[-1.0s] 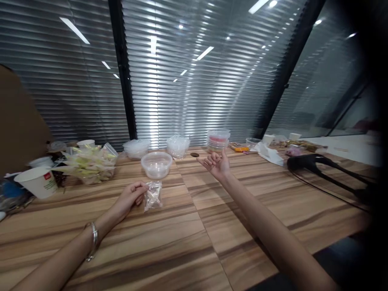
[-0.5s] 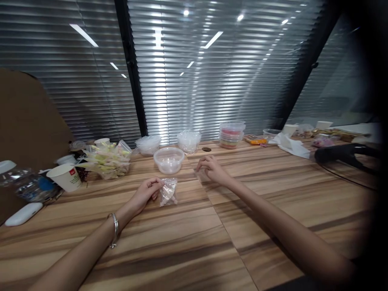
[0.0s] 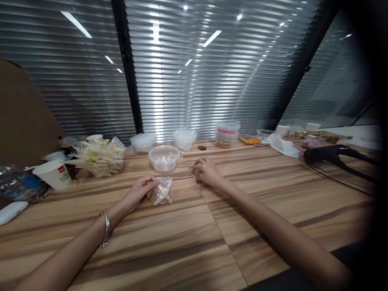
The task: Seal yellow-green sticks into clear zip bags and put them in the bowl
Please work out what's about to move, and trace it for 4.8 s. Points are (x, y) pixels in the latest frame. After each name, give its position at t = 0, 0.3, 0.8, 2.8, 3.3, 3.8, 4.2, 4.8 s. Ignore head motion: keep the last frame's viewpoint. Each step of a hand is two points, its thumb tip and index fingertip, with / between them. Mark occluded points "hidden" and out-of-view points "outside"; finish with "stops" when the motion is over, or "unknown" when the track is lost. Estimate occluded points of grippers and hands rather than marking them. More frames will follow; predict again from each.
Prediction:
filled clear zip bag: (162, 191) (163, 190) (164, 190) (92, 150) hidden hidden hidden hidden
left hand: (159, 181)/(157, 186) (159, 182)/(158, 186) (159, 182)/(158, 187) (90, 150)/(91, 148) (106, 134)/(110, 126) (173, 196)/(182, 196) (172, 192)/(174, 195) (165, 152)/(163, 154)
right hand: (201, 172)/(194, 173) (200, 172)/(192, 170) (198, 176)/(194, 178) (192, 183)/(188, 184) (186, 181)/(181, 185) (175, 189)/(171, 209) (171, 191)/(172, 205) (178, 204)/(177, 199)

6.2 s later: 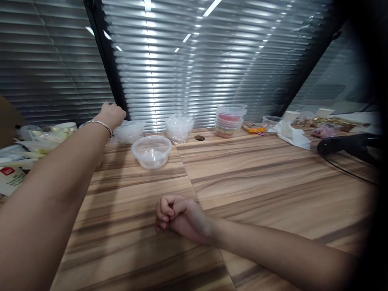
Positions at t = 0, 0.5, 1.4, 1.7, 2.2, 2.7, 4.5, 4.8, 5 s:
small clear zip bag: hidden (146, 97) (160, 203) (163, 211) (150, 243) (160, 217) (170, 200) (173, 191) (174, 190)
left hand: (128, 118)/(121, 121) (137, 108)/(145, 116) (132, 233)/(155, 222) (141, 239)/(165, 226) unknown
right hand: (174, 220)/(176, 215) (173, 220)/(174, 214) (159, 210)/(156, 191) (154, 221)/(156, 197) (151, 251)/(134, 224) (156, 221)/(146, 204) (176, 181)/(157, 188) (185, 170)/(157, 183) (186, 167)/(157, 181)

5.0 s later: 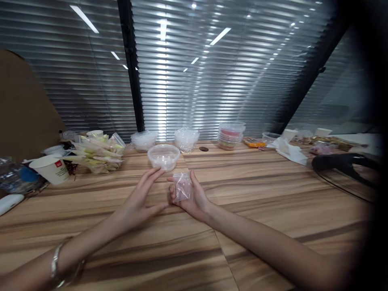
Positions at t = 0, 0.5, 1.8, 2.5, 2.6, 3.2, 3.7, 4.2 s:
small clear zip bag: (182, 187) (182, 188) (172, 181) (172, 181) (171, 182) (172, 185) (175, 189) (178, 191)
pale yellow-green stick: hidden hidden hidden (182, 180) (182, 178) (182, 179) (187, 177) (194, 176)
left hand: (166, 203)/(167, 171) (189, 204)/(186, 171) (176, 189)/(174, 168) (175, 188)/(173, 168) (174, 187)/(171, 167) (171, 191)/(175, 174) (172, 195)/(180, 178) (180, 200)/(181, 177)
right hand: (193, 170)/(170, 179) (189, 171)/(171, 173) (181, 184)/(182, 186) (187, 180)/(182, 177) (190, 180)/(184, 173) (186, 181)/(183, 180) (189, 177)/(190, 176) (197, 172)/(197, 169)

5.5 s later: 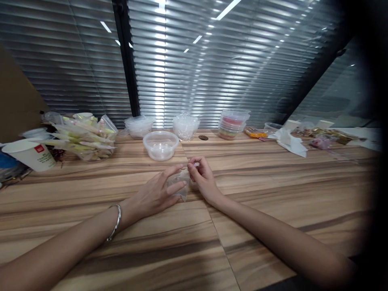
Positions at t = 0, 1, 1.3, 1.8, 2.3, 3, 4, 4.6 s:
small clear zip bag: (181, 184) (179, 182) (179, 181) (177, 183) (176, 179) (175, 168) stops
pale yellow-green stick: (193, 165) (184, 164) (183, 167) (178, 174) (177, 179) (173, 168) stops
left hand: (177, 196)/(186, 184) (178, 193)/(183, 176) (177, 193)/(184, 176) (177, 191)/(184, 173) (180, 194)/(179, 162) (170, 176)/(168, 158) (165, 170)/(164, 162) (164, 166)/(165, 163)
right hand: (191, 165)/(190, 165) (192, 162)/(188, 158) (189, 164)/(184, 162) (183, 170)/(180, 174) (184, 169)/(183, 171) (182, 170)/(186, 169) (180, 174)/(184, 175) (180, 172)/(180, 172)

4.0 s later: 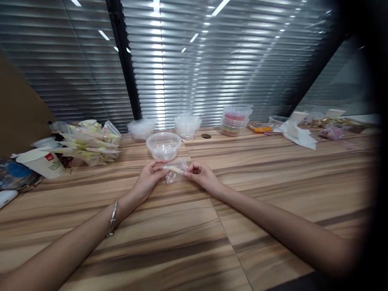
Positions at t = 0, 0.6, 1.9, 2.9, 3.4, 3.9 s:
pale yellow-green stick: (175, 169) (174, 169) (178, 177) (179, 177) (179, 172) (178, 171)
left hand: (169, 171)/(167, 163) (168, 168)/(169, 164) (173, 173)/(174, 171) (172, 173)/(173, 170) (172, 172)/(172, 167) (173, 175)/(173, 167)
right hand: (184, 174)/(189, 175) (184, 172)/(185, 172) (181, 183)/(174, 174) (182, 181)/(177, 177) (184, 176)/(184, 171) (184, 175)/(189, 174)

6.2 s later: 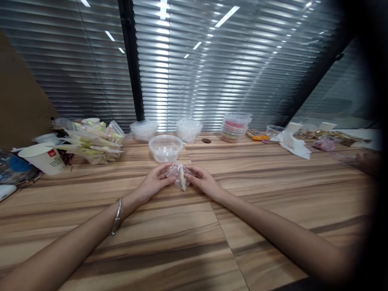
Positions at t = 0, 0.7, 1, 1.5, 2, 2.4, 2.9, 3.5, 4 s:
small clear zip bag: (179, 176) (179, 174) (178, 171) (182, 170) (179, 167) (181, 165) (179, 165) (182, 168) (183, 170)
pale yellow-green stick: (182, 179) (181, 180) (179, 175) (184, 173) (179, 169) (182, 169) (180, 168) (184, 168) (185, 168)
left hand: (176, 178)/(176, 165) (176, 178)/(169, 172) (170, 168)/(167, 169) (174, 173)/(175, 167) (167, 165)/(165, 166) (170, 168)/(169, 166) (167, 166)/(166, 167) (173, 173)/(175, 171) (177, 177)/(181, 173)
right hand: (185, 176)/(180, 169) (187, 173)/(183, 165) (187, 175)/(185, 162) (190, 171)/(189, 160) (190, 170)/(191, 159) (194, 167)/(196, 157) (191, 170)/(194, 157) (191, 169)/(190, 159) (193, 169)/(195, 158)

